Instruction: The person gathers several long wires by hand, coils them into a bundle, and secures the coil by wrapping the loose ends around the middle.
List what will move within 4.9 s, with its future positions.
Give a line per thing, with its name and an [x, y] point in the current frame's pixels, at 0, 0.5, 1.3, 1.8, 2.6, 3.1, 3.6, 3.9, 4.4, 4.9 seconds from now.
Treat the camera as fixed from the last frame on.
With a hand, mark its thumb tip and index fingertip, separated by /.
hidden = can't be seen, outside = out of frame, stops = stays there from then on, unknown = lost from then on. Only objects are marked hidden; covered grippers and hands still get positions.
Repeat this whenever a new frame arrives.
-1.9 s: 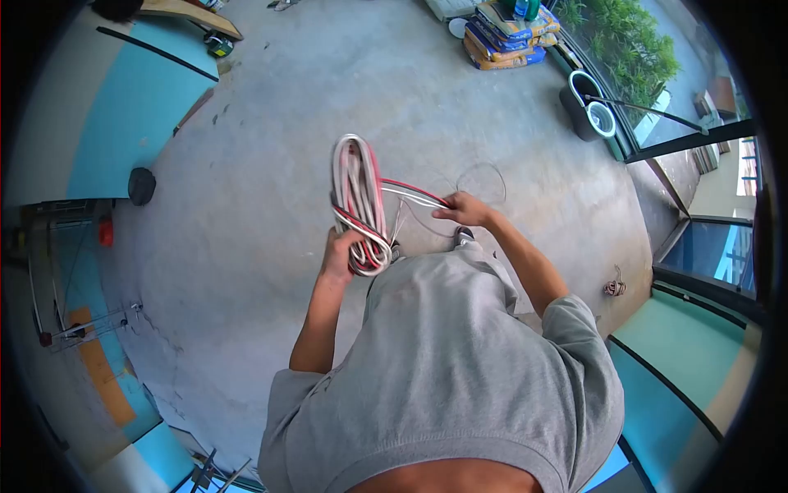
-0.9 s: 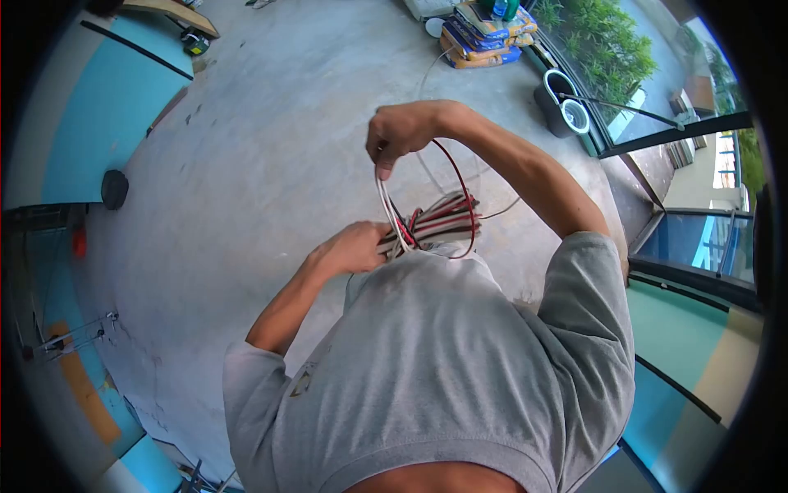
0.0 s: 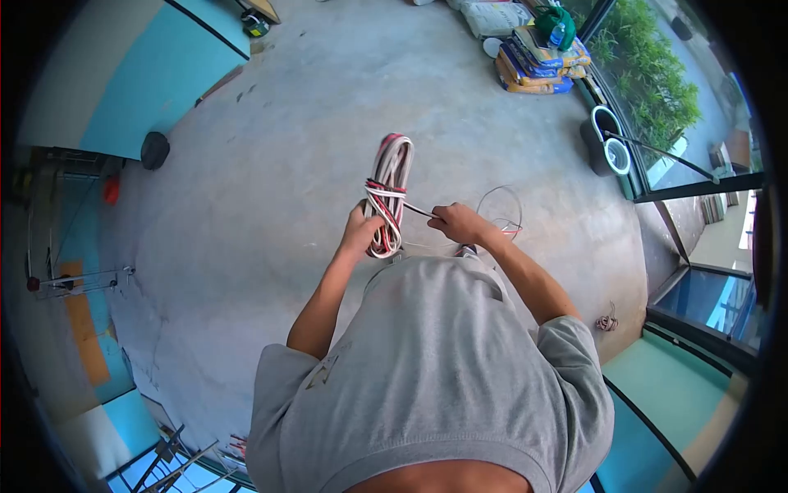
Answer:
red, white and black wire bundle: [387, 197] [385, 195] [416, 242] [412, 231] [399, 203] [399, 205] [399, 215] [384, 170] [406, 139] [417, 152]
left hand: [383, 215]/[385, 206] [382, 207]/[379, 202] [397, 255]/[404, 239] [380, 243]/[389, 237] [360, 200]/[378, 205] [392, 225]/[386, 202] [405, 246]/[384, 212] [404, 194]/[374, 174] [428, 164]/[392, 140] [428, 173]/[399, 157]
right hand: [430, 223]/[438, 222] [458, 214]/[465, 215] [441, 225]/[432, 217] [427, 251]/[436, 257] [450, 251]/[455, 247] [445, 241]/[457, 241] [428, 241]/[440, 242] [422, 223]/[431, 223] [432, 206]/[440, 208] [418, 219]/[424, 219]

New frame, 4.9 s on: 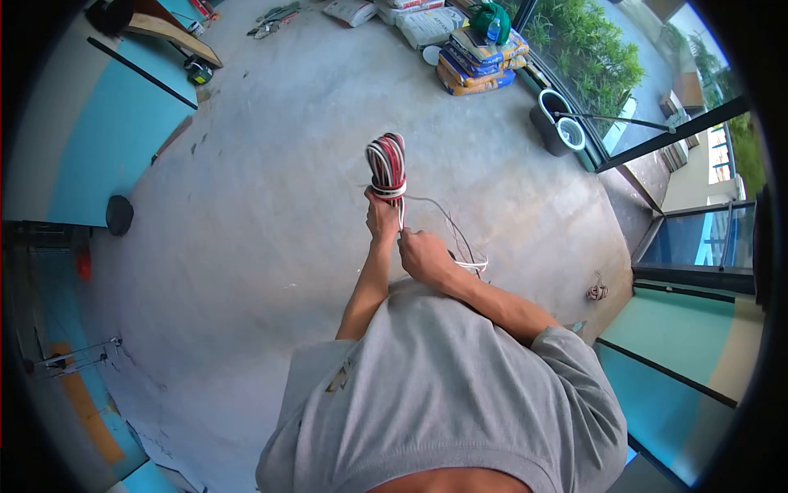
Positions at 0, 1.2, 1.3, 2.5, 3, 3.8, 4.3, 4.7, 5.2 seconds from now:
red, white and black wire bundle: [388, 179] [360, 185] [383, 202] [377, 230] [371, 216] [425, 252] [421, 235] [373, 206] [356, 209]
left hand: [400, 196]/[369, 186] [367, 206]/[346, 190] [370, 221]/[362, 196] [396, 265]/[366, 218] [378, 246]/[351, 216] [406, 271]/[405, 233] [401, 269]/[385, 220] [386, 234]/[364, 209] [365, 205]/[362, 205]
right hand: [405, 245]/[410, 244] [438, 244]/[439, 239] [473, 210]/[457, 203] [452, 221]/[453, 228] [436, 227]/[448, 222] [443, 222]/[433, 217] [417, 166]/[421, 170] [424, 222]/[433, 227] [399, 241]/[407, 244]

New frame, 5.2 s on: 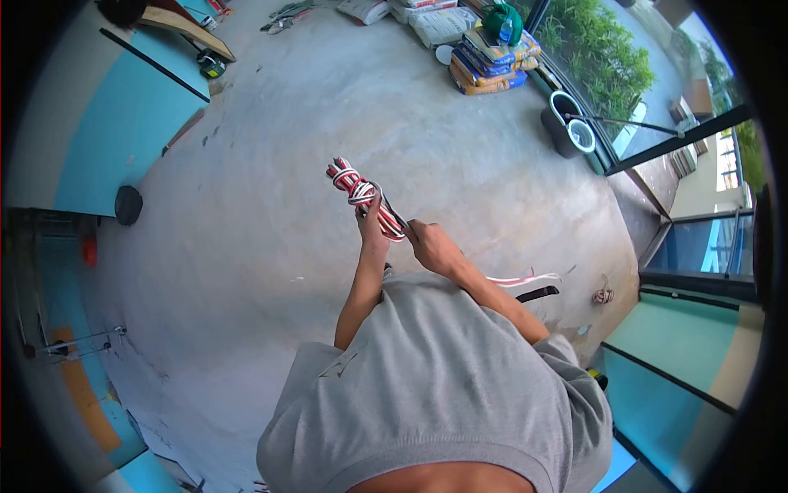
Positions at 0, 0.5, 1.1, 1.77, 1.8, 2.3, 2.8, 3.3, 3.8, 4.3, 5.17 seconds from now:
red, white and black wire bundle: [366, 198] [354, 170] [358, 180] [343, 187] [345, 187] [404, 220] [437, 238] [447, 237] [484, 248] [404, 233] [369, 229]
left hand: [374, 195]/[371, 195] [328, 165]/[362, 152] [332, 173]/[372, 158] [356, 189]/[358, 186] [359, 191]/[358, 186] [412, 216]/[415, 218] [437, 239]/[435, 248] [426, 231]/[439, 241] [460, 284]/[465, 243] [388, 270]/[395, 238] [373, 220]/[353, 183]
right hand: [407, 230]/[415, 234] [388, 231]/[394, 234] [390, 231]/[398, 236] [431, 193]/[447, 180] [427, 193]/[443, 180] [368, 219]/[391, 203] [381, 246]/[401, 230] [401, 223]/[418, 220] [420, 230]/[443, 234] [424, 219]/[408, 230] [388, 241]/[378, 235]

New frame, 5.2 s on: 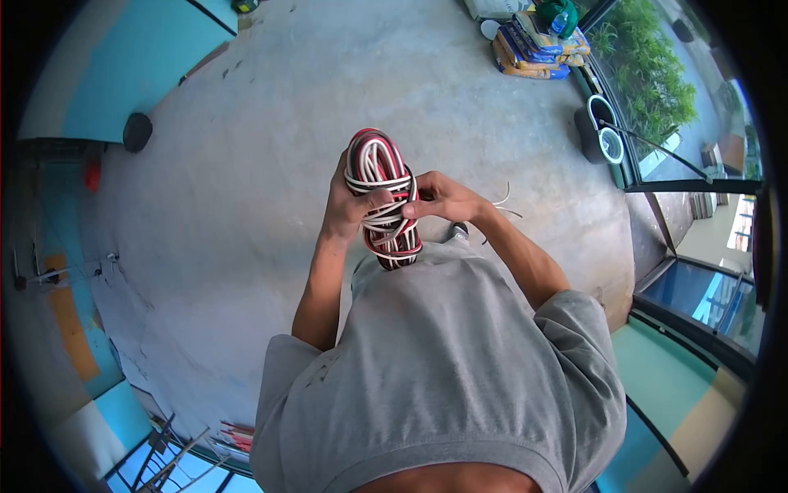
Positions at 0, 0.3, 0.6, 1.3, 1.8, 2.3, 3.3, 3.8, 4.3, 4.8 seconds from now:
red, white and black wire bundle: [383, 200] [379, 207] [376, 206] [376, 212] [374, 203] [370, 207] [384, 192] [385, 194] [387, 186] [399, 202]
left hand: [390, 194]/[375, 147] [366, 185]/[366, 164] [355, 186]/[369, 167] [351, 178]/[362, 178] [366, 168]/[349, 164] [358, 175]/[345, 172] [395, 202]/[368, 171] [394, 213]/[374, 180] [388, 199]/[387, 168] [385, 185]/[410, 192]
right hand: [401, 217]/[391, 207] [405, 179]/[399, 191] [399, 173]/[398, 187] [401, 227]/[420, 214] [380, 251]/[418, 223] [391, 260]/[408, 226] [413, 241]/[420, 219] [405, 239]/[426, 220] [403, 234]/[417, 219] [466, 240]/[457, 209]

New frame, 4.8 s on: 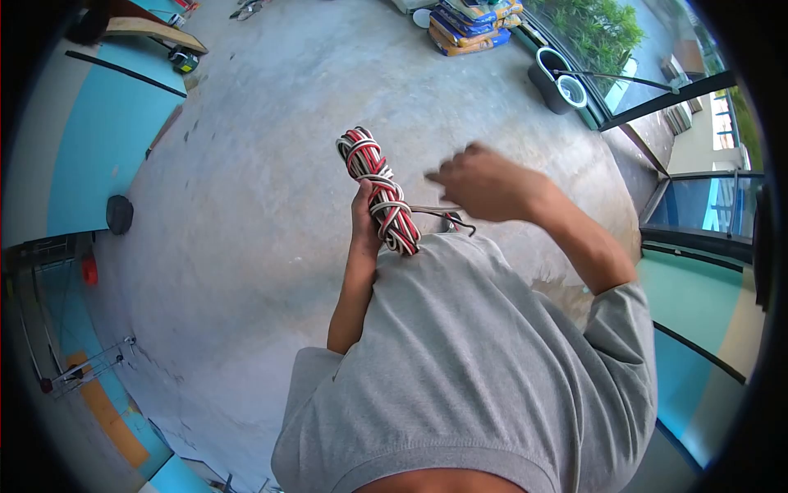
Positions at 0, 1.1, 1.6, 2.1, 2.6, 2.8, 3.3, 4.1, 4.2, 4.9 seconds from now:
red, white and black wire bundle: [380, 191] [396, 193] [389, 187] [393, 188] [397, 185] [398, 183] [405, 181] stops
left hand: [363, 179]/[388, 180] [395, 219]/[410, 227] [400, 185]/[384, 167] [376, 172]/[389, 166] [376, 169]/[397, 163] [379, 171]/[396, 163] [384, 179]/[392, 164] [386, 173]/[399, 164] [388, 172]/[400, 164] [394, 167]/[406, 161]
right hand: [449, 201]/[433, 177] [405, 148]/[391, 167] [397, 131]/[380, 156] [391, 135]/[390, 138] [457, 145]/[454, 140] [473, 147]/[466, 142] [458, 114]/[447, 118] [486, 101]/[472, 102] [491, 99]/[475, 99] [479, 85]/[471, 81]

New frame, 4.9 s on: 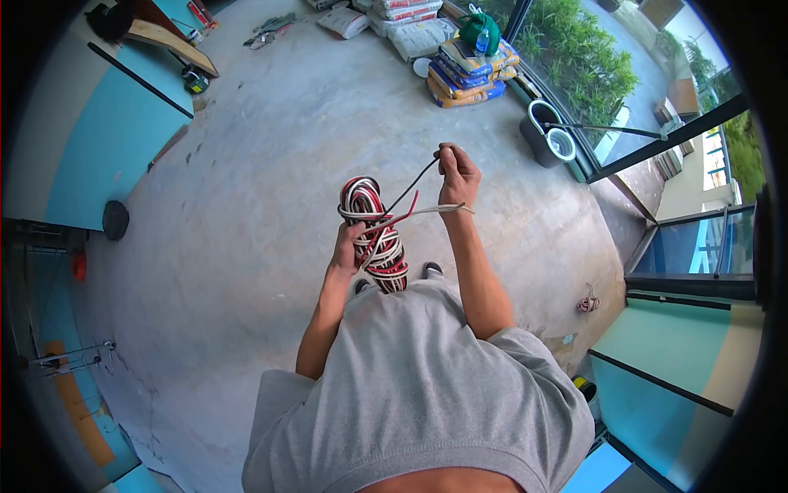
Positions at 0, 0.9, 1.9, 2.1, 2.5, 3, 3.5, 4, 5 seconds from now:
left hand: [362, 224]/[375, 219] [369, 216]/[381, 215] [360, 218]/[375, 218] [366, 215]/[382, 217] [360, 217]/[382, 214] [376, 205]/[392, 211] [375, 205]/[388, 214] [364, 205]/[382, 214] [362, 219]/[379, 225]
right hand: [446, 149]/[440, 145] [423, 206]/[424, 205] [411, 227]/[401, 209] [408, 216]/[402, 193] [399, 222]/[404, 224] [411, 214]/[411, 219] [408, 217]/[411, 216] [403, 213]/[406, 212] [382, 229]/[388, 244]

